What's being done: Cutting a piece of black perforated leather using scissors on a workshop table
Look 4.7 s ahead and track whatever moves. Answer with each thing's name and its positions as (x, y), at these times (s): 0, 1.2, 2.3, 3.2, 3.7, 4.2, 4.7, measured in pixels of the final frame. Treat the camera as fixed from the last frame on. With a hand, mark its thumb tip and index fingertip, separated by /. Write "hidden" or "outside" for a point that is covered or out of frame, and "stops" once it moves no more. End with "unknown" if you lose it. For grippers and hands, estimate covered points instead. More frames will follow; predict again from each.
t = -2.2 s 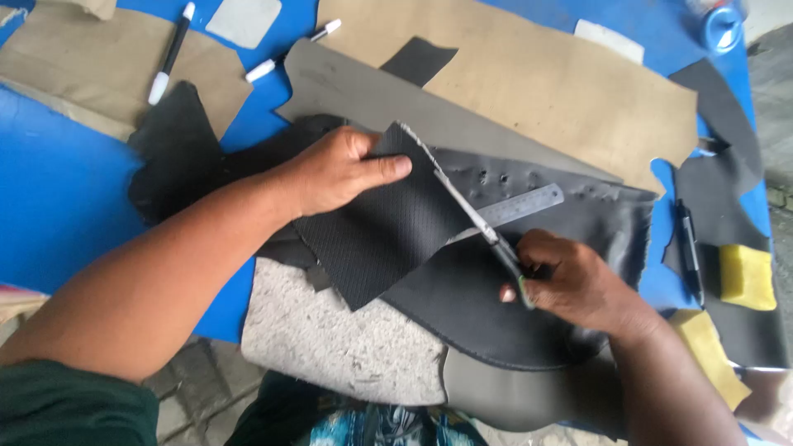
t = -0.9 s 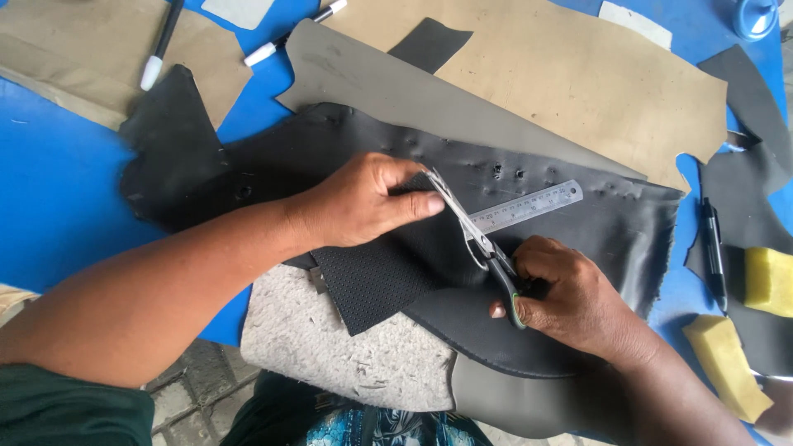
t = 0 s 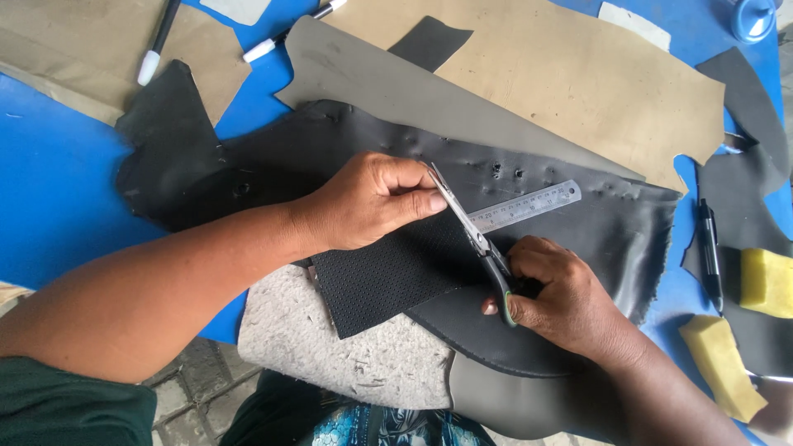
black perforated leather piece: (390, 263) (393, 272) (400, 229) (398, 233) (402, 243) (401, 255) (398, 261)
scissors with black and green handles: (481, 243) (477, 253) (502, 239) (498, 237) stops
left hand: (445, 195)/(448, 207) (453, 220)/(463, 226) (421, 184)/(430, 181) (415, 190)/(425, 190) (412, 202)/(424, 198) (426, 218)/(437, 212) (427, 226)/(441, 221)
right hand: (481, 305)/(520, 289) (487, 315)/(509, 305) (500, 304)/(524, 284) (496, 293)/(526, 286) (493, 294)/(522, 287) (495, 301)/(522, 286) (495, 303)/(521, 283)

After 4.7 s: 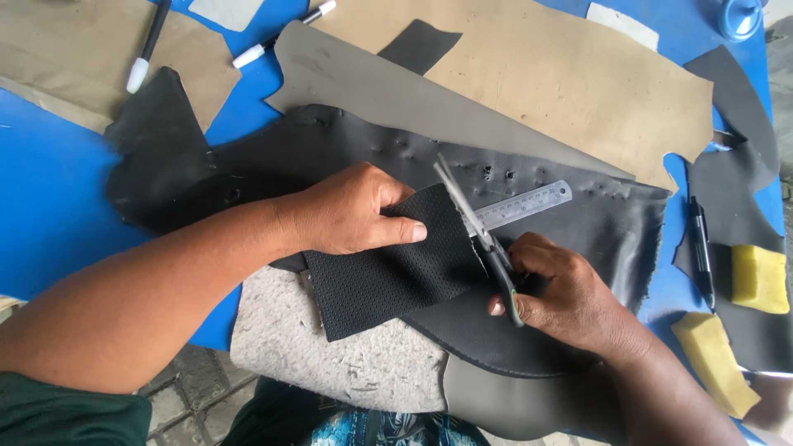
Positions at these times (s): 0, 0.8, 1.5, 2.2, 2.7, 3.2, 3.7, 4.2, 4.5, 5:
black perforated leather piece: (390, 265) (387, 243) (376, 213) (385, 226) (388, 241) (390, 258) (388, 271) (386, 243) stops
scissors with black and green handles: (484, 240) (500, 242) (498, 240) (492, 241) (487, 242) (479, 240) (475, 242) (491, 239) (486, 241) (484, 237)
left hand: (418, 229)/(433, 224) (404, 212)/(414, 202) (397, 176)/(389, 171) (404, 184)/(409, 182) (403, 200)/(412, 195) (419, 224)/(427, 216) (422, 231)/(419, 232) (415, 196)/(414, 198) (409, 200)/(405, 201) (409, 202)/(411, 200)
right hand: (488, 305)/(514, 284) (496, 317)/(516, 287) (510, 307)/(546, 293) (499, 305)/(521, 288) (490, 303)/(516, 291) (484, 300)/(513, 292) (477, 307)/(510, 291) (499, 310)/(521, 282) (495, 304)/(519, 282) (490, 299)/(520, 286)

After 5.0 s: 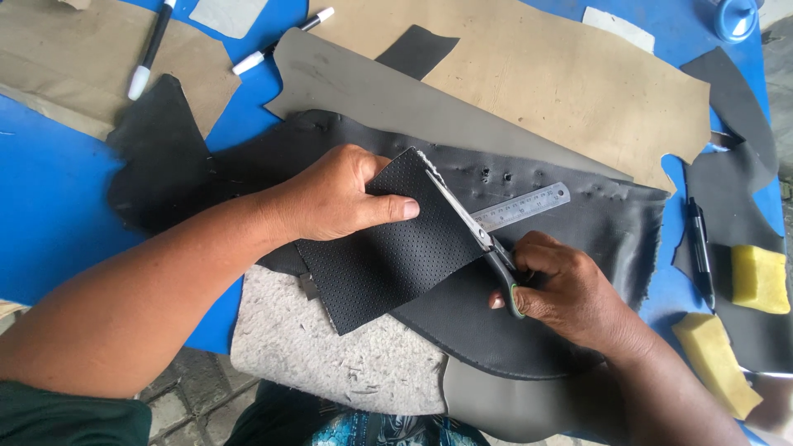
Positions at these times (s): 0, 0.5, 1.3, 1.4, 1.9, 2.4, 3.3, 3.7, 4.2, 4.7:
black perforated leather piece: (388, 245) (388, 260) (386, 275) (386, 273) (414, 312) (418, 324) (359, 202) (360, 203) (366, 209) (373, 221)
scissors with black and green handles: (483, 239) (478, 241) (474, 241) (496, 231) (464, 249) (462, 257) (497, 242) (494, 240) (493, 236) (487, 234)
left hand: (407, 204)/(410, 203) (415, 219)/(419, 216) (416, 238)/(418, 235) (418, 233)/(421, 233) (436, 280)/(453, 262) (443, 298)/(443, 289) (376, 158)/(390, 148) (380, 159)/(393, 144) (385, 164)/(395, 154) (396, 171)/(408, 160)
right hand: (490, 300)/(519, 287) (483, 304)/(516, 286) (482, 300)/(507, 285) (484, 293)/(506, 268) (479, 298)/(487, 272) (476, 321)/(474, 307) (514, 318)/(532, 290) (513, 308)/(543, 288) (509, 303)/(544, 291) (502, 302)/(529, 296)

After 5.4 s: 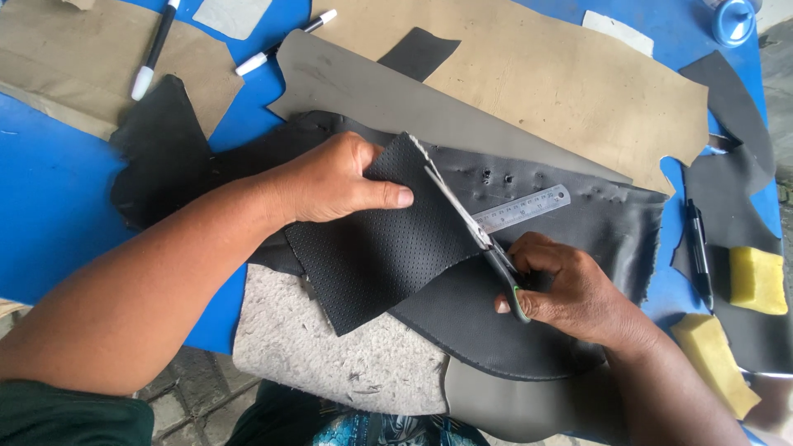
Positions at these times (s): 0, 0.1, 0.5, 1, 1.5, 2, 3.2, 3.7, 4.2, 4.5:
black perforated leather piece: (383, 238) (383, 241) (383, 247) (384, 255) (390, 216) (372, 233) (409, 216) (419, 233) (423, 248) (422, 252)
scissors with black and green handles: (482, 238) (481, 237) (479, 236) (480, 233) (510, 219) (488, 225) (489, 225) (484, 223) stops
left hand: (405, 195)/(413, 186) (406, 199)/(414, 189) (406, 203)/(413, 195) (411, 213)/(420, 202) (397, 159)/(402, 151) (352, 158)/(364, 140) (390, 156)/(411, 138) (407, 179)/(425, 161) (415, 196)/(434, 181) (416, 196)/(433, 186)
right hand: (497, 305)/(525, 293) (498, 303)/(524, 295) (494, 300)/(522, 294) (491, 295)/(513, 295) (498, 281)/(511, 279) (492, 282)/(515, 282) (500, 275)/(521, 270) (490, 281)/(516, 271) (490, 275)/(512, 274) (484, 285)/(512, 273)

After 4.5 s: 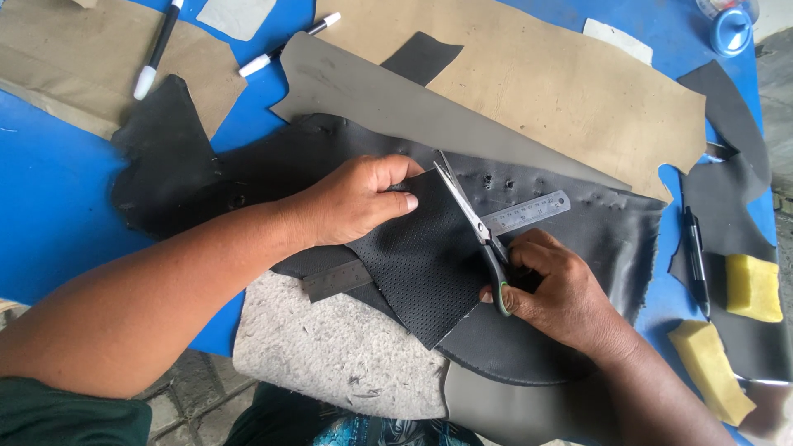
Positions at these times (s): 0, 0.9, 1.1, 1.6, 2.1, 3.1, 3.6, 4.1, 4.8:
black perforated leather piece: (424, 256) (421, 264) (422, 265) (422, 267) (422, 268) (422, 271) (422, 285) (369, 271) (369, 239)
scissors with black and green handles: (482, 233) (478, 235) (478, 234) (475, 234) (474, 233) (491, 224) (502, 221) (502, 228) (497, 240)
left hand: (419, 201)/(435, 190) (427, 191)/(420, 209) (423, 193)/(422, 205) (423, 196)/(424, 208) (422, 196)/(422, 211) (419, 191)/(416, 208) (427, 261)/(458, 220) (412, 230)/(409, 221) (396, 201)/(411, 187)
right hand: (484, 289)/(512, 278) (484, 296)/(512, 276) (484, 296)/(513, 278) (479, 296)/(510, 278) (473, 297)/(507, 280) (480, 285)/(504, 278) (489, 280)/(504, 272) (499, 290)/(527, 274) (516, 302)/(553, 287)

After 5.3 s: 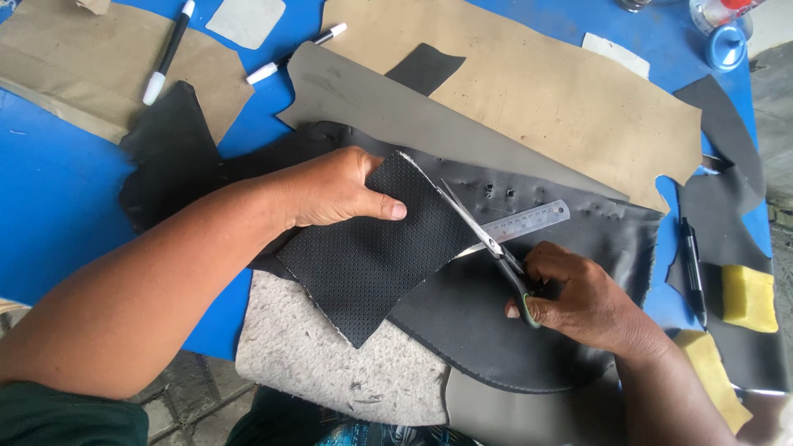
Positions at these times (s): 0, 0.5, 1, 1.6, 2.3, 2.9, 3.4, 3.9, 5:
black perforated leather piece: (372, 249) (372, 257) (374, 260) (375, 268) (374, 288) (369, 294) (366, 266) (370, 258) (371, 261)
scissors with black and green handles: (494, 248) (487, 254) (481, 250) (478, 251) (468, 256) (489, 248) (500, 265) (506, 263) (501, 256)
left hand: (401, 213)/(424, 193) (417, 208)/(429, 200) (420, 211)/(432, 201) (430, 203)/(438, 200) (443, 229)/(447, 225) (421, 250)/(432, 233) (413, 215)/(420, 205) stops
right hand: (508, 313)/(544, 295) (506, 315)/(534, 299) (500, 306)/(526, 303) (486, 308)/(519, 299) (476, 312)/(509, 297) (491, 317)/(514, 281) (525, 332)/(535, 295) (530, 329)/(543, 293) (520, 319)/(550, 301)

